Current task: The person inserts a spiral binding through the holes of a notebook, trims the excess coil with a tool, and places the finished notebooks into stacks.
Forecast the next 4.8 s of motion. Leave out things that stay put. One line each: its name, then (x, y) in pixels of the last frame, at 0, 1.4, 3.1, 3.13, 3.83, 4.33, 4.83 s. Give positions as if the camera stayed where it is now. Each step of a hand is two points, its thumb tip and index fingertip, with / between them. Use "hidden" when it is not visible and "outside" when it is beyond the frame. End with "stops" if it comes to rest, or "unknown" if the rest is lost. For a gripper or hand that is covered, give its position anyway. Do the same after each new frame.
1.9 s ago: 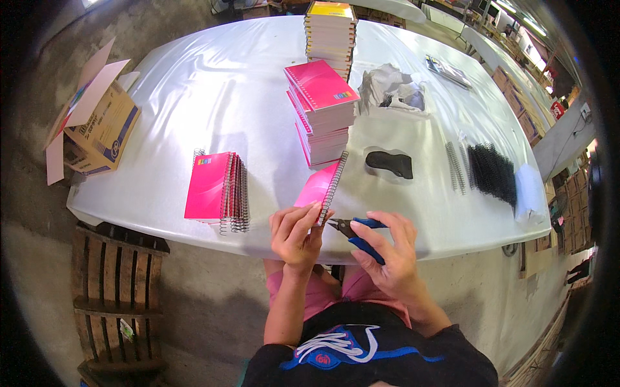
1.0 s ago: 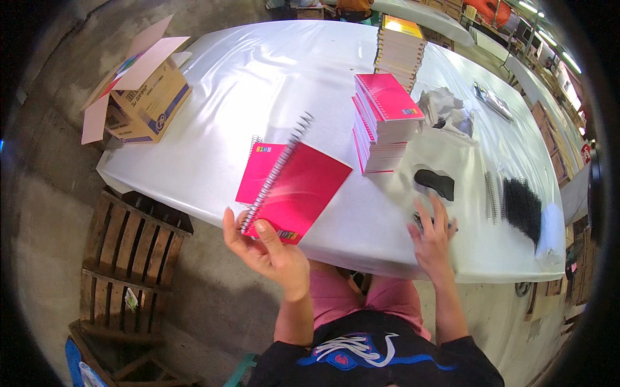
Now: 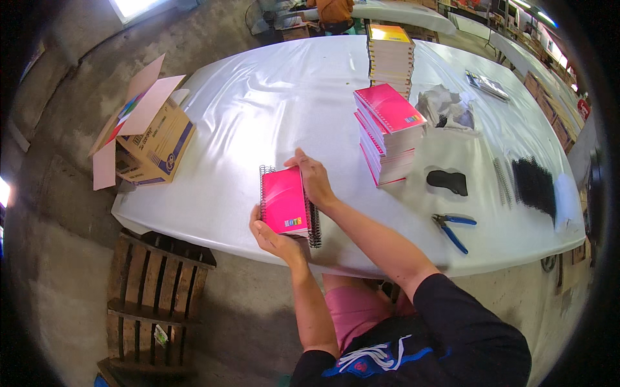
black rubber pad: (448, 181) (448, 181) (448, 181) (448, 181) (448, 181) (456, 189) (443, 237)
pink notebook: (389, 107) (393, 148) (385, 229) (385, 229) (391, 225) (397, 234) (402, 233)
black spiral coil: hidden hidden (438, 222) (439, 219) (434, 228) (441, 249) (441, 244)
left hand: (253, 221)/(259, 206) (356, 182)/(349, 159) (417, 231)/(401, 224) (417, 231)/(401, 224) (415, 234)/(404, 221) (412, 241)/(394, 226) (416, 242)/(397, 226)
right hand: (294, 156)/(286, 166) (402, 147)/(413, 136) (432, 226)/(430, 216) (432, 224)/(431, 215) (435, 229)/(428, 223) (451, 206)/(443, 191) (434, 222)/(422, 217)

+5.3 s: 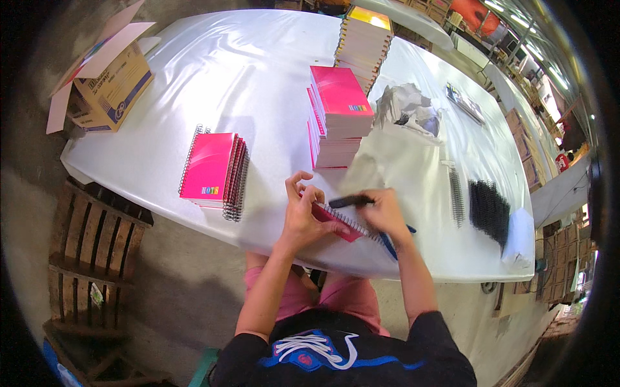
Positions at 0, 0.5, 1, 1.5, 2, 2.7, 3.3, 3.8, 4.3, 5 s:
blue-handled cutting pliers: (389, 242) (389, 242) (389, 242) (353, 240) (329, 251) (385, 230) stops
black rubber pad: (352, 201) (350, 199) (387, 184) stops
pink notebook: (336, 223) (335, 223) (337, 223) (327, 194) (320, 191) (222, 222) (221, 163) (212, 164) stops
pink notebook: (340, 91) (340, 91) (340, 91) (340, 91) (340, 91) (340, 91) (340, 91) (340, 91) (365, 91) (344, 105)
black spiral coil: (356, 225) (346, 222) (343, 212) (336, 193) (336, 184) (222, 205) (200, 153) (192, 157) stops
left hand: (345, 227)/(318, 201) (343, 227)/(308, 190) (322, 210)/(314, 205) (322, 217)/(319, 200) (316, 220)/(312, 208) (205, 218)/(167, 195) (177, 178)/(194, 161) (164, 195)/(170, 175) (303, 174)/(286, 140) (334, 117)/(334, 110)
right hand: (363, 212)/(350, 198) (344, 208)/(333, 197) (393, 220)/(410, 196) (345, 257)/(346, 233) (344, 255)/(326, 235) (246, 222)/(186, 165) (231, 139)/(247, 112) (250, 123)/(254, 83) (376, 100)/(391, 101) (367, 141)/(377, 125)

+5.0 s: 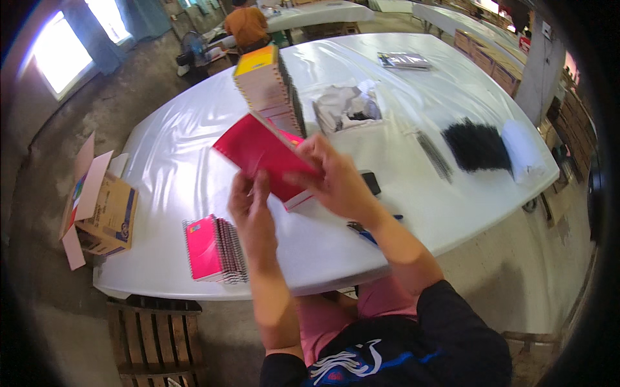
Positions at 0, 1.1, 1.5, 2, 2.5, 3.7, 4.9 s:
black rubber pad: (369, 183) (369, 183) (369, 183) (369, 183) (354, 187) (331, 227) (362, 187)
pink notebook: (265, 155) (316, 263) (317, 262) (319, 261) (326, 264) (328, 259) (298, 243)
black spiral coil: hidden (358, 251) (350, 255) (352, 251) (371, 257) (339, 255) (298, 235)
left hand: (257, 173)/(261, 163) (344, 257)/(323, 258) (344, 258)/(321, 259) (339, 260)/(323, 255) (344, 262)/(318, 259) (325, 255)/(303, 251) (298, 258)/(276, 251)
right hand: (291, 176)/(294, 157) (353, 252)/(342, 243) (349, 252)/(340, 251) (355, 259)/(349, 239) (368, 192)/(355, 174) (340, 228)/(326, 224) (375, 242)/(376, 214)

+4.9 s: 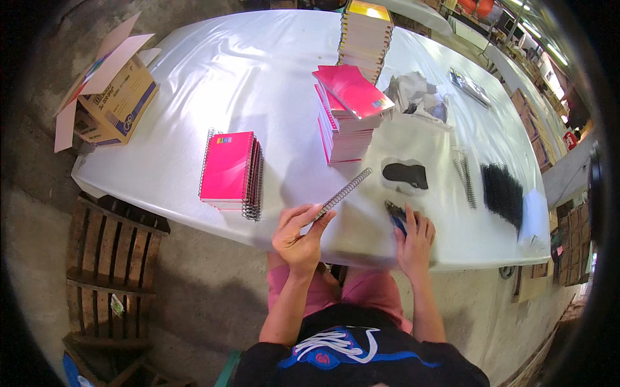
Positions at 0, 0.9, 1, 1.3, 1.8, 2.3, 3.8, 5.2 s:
blue-handled cutting pliers: (397, 217) (345, 250) (343, 255) (384, 214) (393, 219) stops
pink notebook: (334, 201) (311, 195) (316, 195) (307, 196) (232, 160) (238, 164) (220, 167) (220, 167)
pink notebook: (356, 92) (356, 92) (356, 92) (356, 92) (356, 92) (356, 92) (341, 226) (341, 224)
black spiral coil: (344, 193) (328, 187) (331, 187) (307, 181) (207, 148) (218, 153) (201, 160) (201, 160)
black spiral coil: hidden hidden hidden hidden hidden hidden (466, 174) (399, 237)
left hand: (328, 216)/(311, 200) (313, 223)/(298, 215) (316, 221)/(302, 217) (279, 213)/(238, 208) (212, 191)/(195, 185) (204, 169)/(209, 158) (368, 236)/(341, 217) (363, 235)/(351, 223)
right hand: (394, 232)/(408, 207) (351, 266)/(336, 238) (359, 260)/(335, 237) (379, 231)/(385, 207) (255, 133)/(255, 113) (254, 122)/(243, 132) (473, 183)/(471, 159) (403, 197)/(395, 179)

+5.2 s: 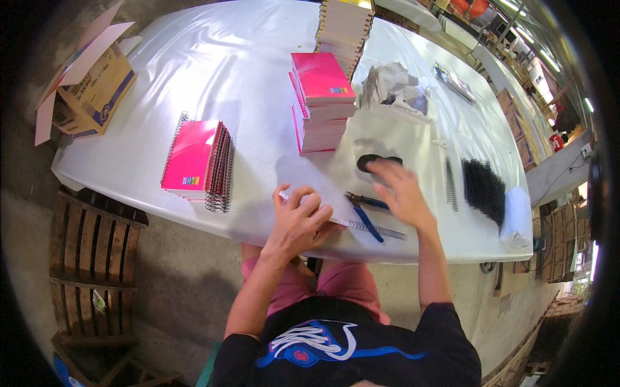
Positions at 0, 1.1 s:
black rubber pad: (378, 164) (347, 192)
pink notebook: (315, 215) (328, 218)
black spiral coil: (377, 230) (360, 226)
right hand: (381, 190)/(373, 171) (355, 202)/(343, 192)

